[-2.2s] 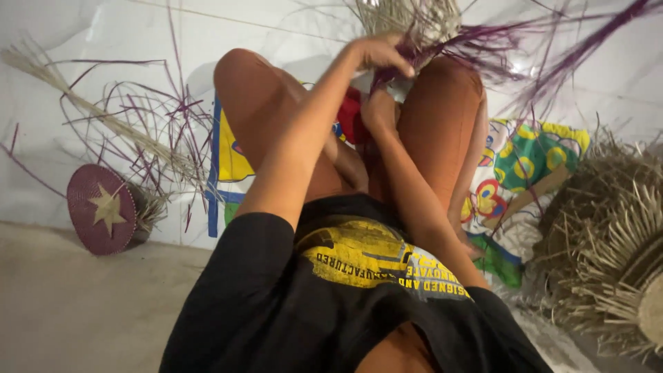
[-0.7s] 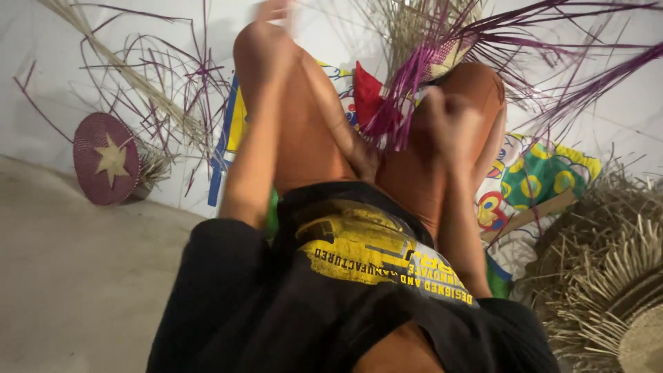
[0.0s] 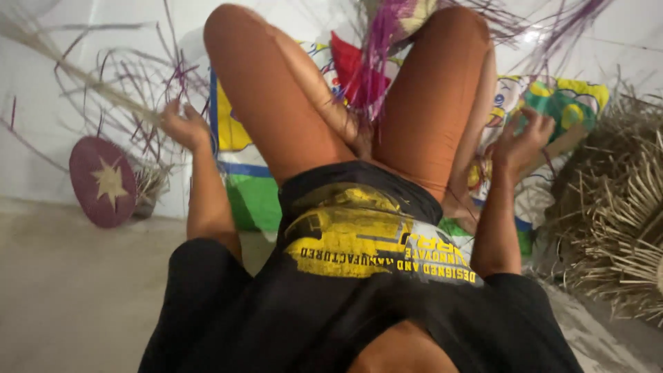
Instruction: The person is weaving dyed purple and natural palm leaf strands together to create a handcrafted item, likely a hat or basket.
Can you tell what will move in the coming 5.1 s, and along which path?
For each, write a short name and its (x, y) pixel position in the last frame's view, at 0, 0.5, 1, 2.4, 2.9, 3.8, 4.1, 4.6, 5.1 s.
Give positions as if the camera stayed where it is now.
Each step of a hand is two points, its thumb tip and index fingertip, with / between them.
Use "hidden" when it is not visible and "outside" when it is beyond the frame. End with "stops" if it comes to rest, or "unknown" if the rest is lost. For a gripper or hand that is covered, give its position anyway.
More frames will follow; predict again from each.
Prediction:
natural palm leaf strand: hidden (248, 26) hidden (408, 71) (433, 44) (450, 98) (424, 108) (417, 110) (444, 160)
left hand: (185, 110)/(176, 104) (250, 43)/(251, 26) (382, 185)/(388, 181) (230, 86)/(243, 83) (432, 90)/(441, 75) (409, 117)/(413, 111) (368, 120)/(374, 115) (372, 117)/(374, 125) (420, 160)/(418, 158)
right hand: (516, 116)/(519, 112) (575, 114)/(587, 98) (580, 73)/(600, 62) (601, 75)/(592, 77) (432, 106)/(435, 105) (491, 85)/(482, 76) (595, 91)/(590, 92) (524, 124)/(527, 135) (529, 97)/(511, 118)

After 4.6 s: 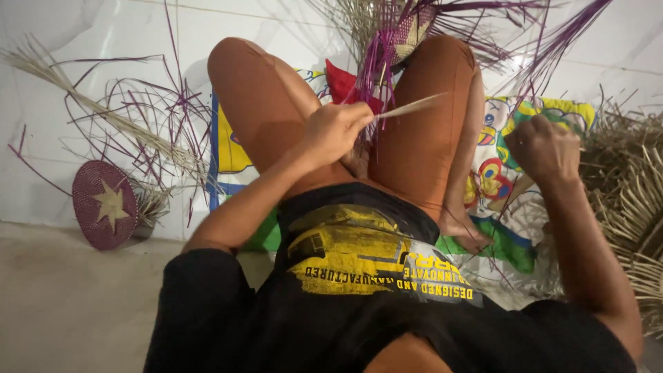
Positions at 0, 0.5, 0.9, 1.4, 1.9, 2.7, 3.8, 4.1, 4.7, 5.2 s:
natural palm leaf strand: (408, 107) (437, 155) hidden hidden hidden hidden hidden hidden hidden hidden
long purple palm leaf strand: (171, 39) (171, 39) (171, 39) outside hidden hidden (420, 121) (410, 121) hidden hidden
left hand: (365, 114)/(367, 122) (413, 156)/(411, 155) (163, 69)/(161, 58) (162, 39)/(157, 36) (207, 5)/(214, 3) (382, 80)/(388, 78) (399, 106)/(405, 102) (384, 112)/(385, 117) (341, 91)/(354, 89) (410, 70)/(418, 53)
right hand: (522, 121)/(525, 132) (522, 92)/(505, 114) (534, 138)/(560, 132) (511, 166)/(543, 136) (460, 49)/(458, 28) (433, 58)/(425, 35) (417, 111)/(419, 107) (423, 100)/(427, 93) (556, 46)/(555, 43) (455, 65)/(442, 59)

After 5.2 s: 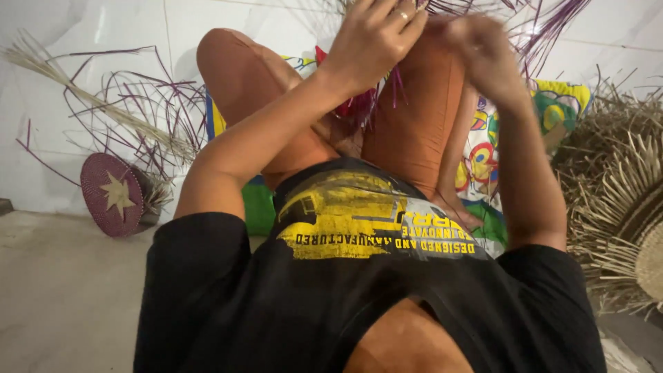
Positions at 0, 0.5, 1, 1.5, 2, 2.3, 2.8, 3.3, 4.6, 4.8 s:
dark purple palm leaf strand: hidden hidden hidden hidden hidden outside outside hidden (128, 49) hidden
left hand: (411, 29)/(419, 10) (374, 33)/(370, 46) (367, 45)/(363, 56) (137, 30)/(144, 28) (164, 71)/(156, 70) (133, 9)/(135, 14) outside (350, 9)/(348, 15) (111, 55)/(114, 56) (96, 82)/(94, 82)
right hand: (454, 32)/(442, 27) (448, 26)/(451, 27) (428, 43)/(417, 44) (309, 70)/(313, 77) (322, 142)/(311, 133) (361, 76)/(348, 50) outside unknown

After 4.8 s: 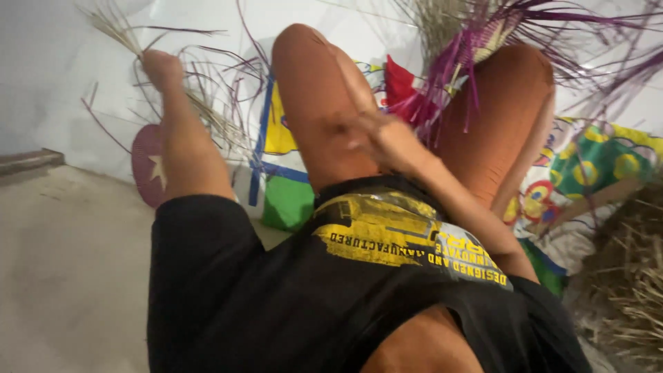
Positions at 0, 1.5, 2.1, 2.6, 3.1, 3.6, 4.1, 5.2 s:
bright purple palm leaf strand: hidden (417, 67) (461, 61) (498, 70) hidden hidden hidden hidden
left hand: (164, 55)/(161, 55) (387, 78)/(391, 79) (444, 64)/(444, 67) (390, 83)/(388, 88) (446, 57)/(468, 52) (391, 2)/(387, 2) (415, 18)/(428, 19) (473, 41)/(464, 55)
right hand: (354, 146)/(343, 122) (535, 40)/(531, 47) (469, 58)/(474, 58) outside (531, 57)/(541, 51) (597, 39)/(596, 48) (581, 39)/(578, 42) (537, 53)/(527, 23)

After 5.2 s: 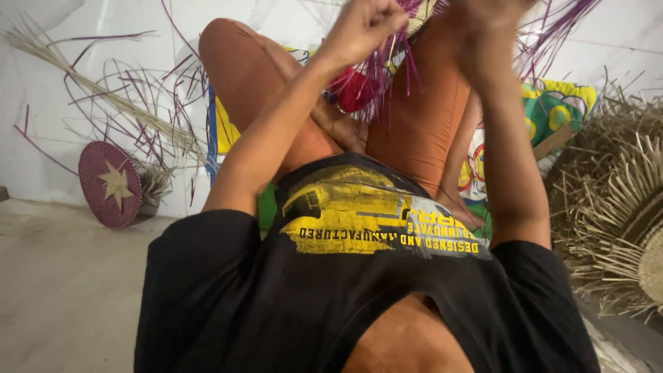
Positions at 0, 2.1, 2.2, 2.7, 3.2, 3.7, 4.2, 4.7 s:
natural palm leaf strand: hidden hidden hidden (418, 35) (413, 25) (408, 15) (405, 16) (407, 22)
right hand: (467, 19)/outside (502, 78)/(500, 77) (471, 66)/(472, 64) (495, 28)/(499, 27) (483, 21)/(481, 15) (435, 9)/(434, 5) (433, 16)/(434, 17) (450, 21)/(452, 21)

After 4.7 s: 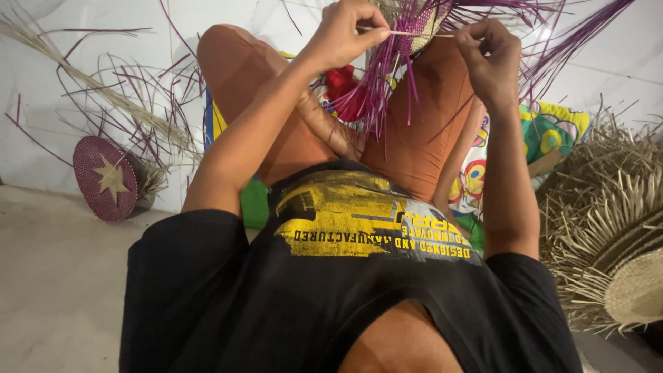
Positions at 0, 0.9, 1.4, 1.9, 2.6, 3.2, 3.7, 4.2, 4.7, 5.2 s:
unfinished purple and natural woven hat: (417, 23) (417, 23) (408, 32) (413, 27) (414, 29) (419, 26) (410, 33) stops
natural palm leaf strand: (420, 34) (402, 16) (403, 22) (411, 16) (409, 23) (402, 25) (403, 31) hidden hidden hidden
left hand: (384, 35)/(384, 36) (381, 15)/outside (388, 18)/(386, 20) (402, 19)/(401, 16) (393, 29)/(395, 33) (391, 29)/(393, 30) (393, 32)/(394, 30) (391, 35)/(394, 30) (391, 30)/(393, 32) (392, 28)/(392, 30)
right hand: (460, 38)/(461, 38) (427, 24)/(431, 26) (424, 22)/(427, 22) (426, 20)/(428, 19) (430, 23)/(434, 25) (428, 45)/(430, 33) (421, 33)/(419, 28) (409, 31)/(411, 27) (417, 28)/(416, 23) (408, 24)/(412, 16)

